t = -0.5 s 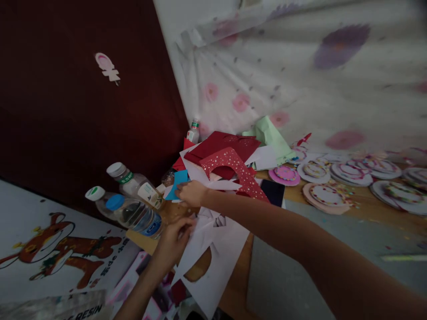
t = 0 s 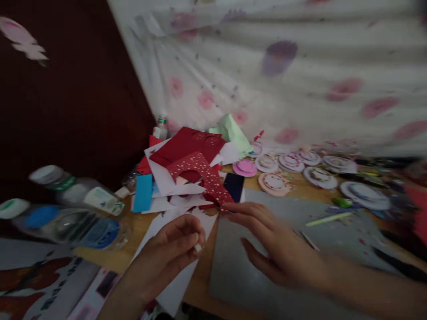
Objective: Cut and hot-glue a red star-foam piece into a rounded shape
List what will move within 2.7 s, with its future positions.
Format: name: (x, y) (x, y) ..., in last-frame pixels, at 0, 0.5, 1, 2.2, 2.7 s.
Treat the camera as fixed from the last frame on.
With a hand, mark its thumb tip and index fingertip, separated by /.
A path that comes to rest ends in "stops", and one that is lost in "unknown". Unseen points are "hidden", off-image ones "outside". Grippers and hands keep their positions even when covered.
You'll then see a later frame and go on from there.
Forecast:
round red star-patterned foam piece: hidden (298, 241) (298, 241) (296, 238) (309, 249)
black-handled scissors: hidden (344, 265) (354, 262) (377, 278) (377, 278)
small white bead-like piece: (198, 248) (288, 228) hidden hidden hidden
left hand: (199, 234)/(198, 231) (283, 225)/(291, 222) (297, 218)/(294, 227) (299, 252)/(289, 233) (321, 277)/(305, 246)
right hand: (245, 239)/(225, 221) outside/(355, 313) (351, 279)/(350, 265) outside (321, 277)/(324, 244)

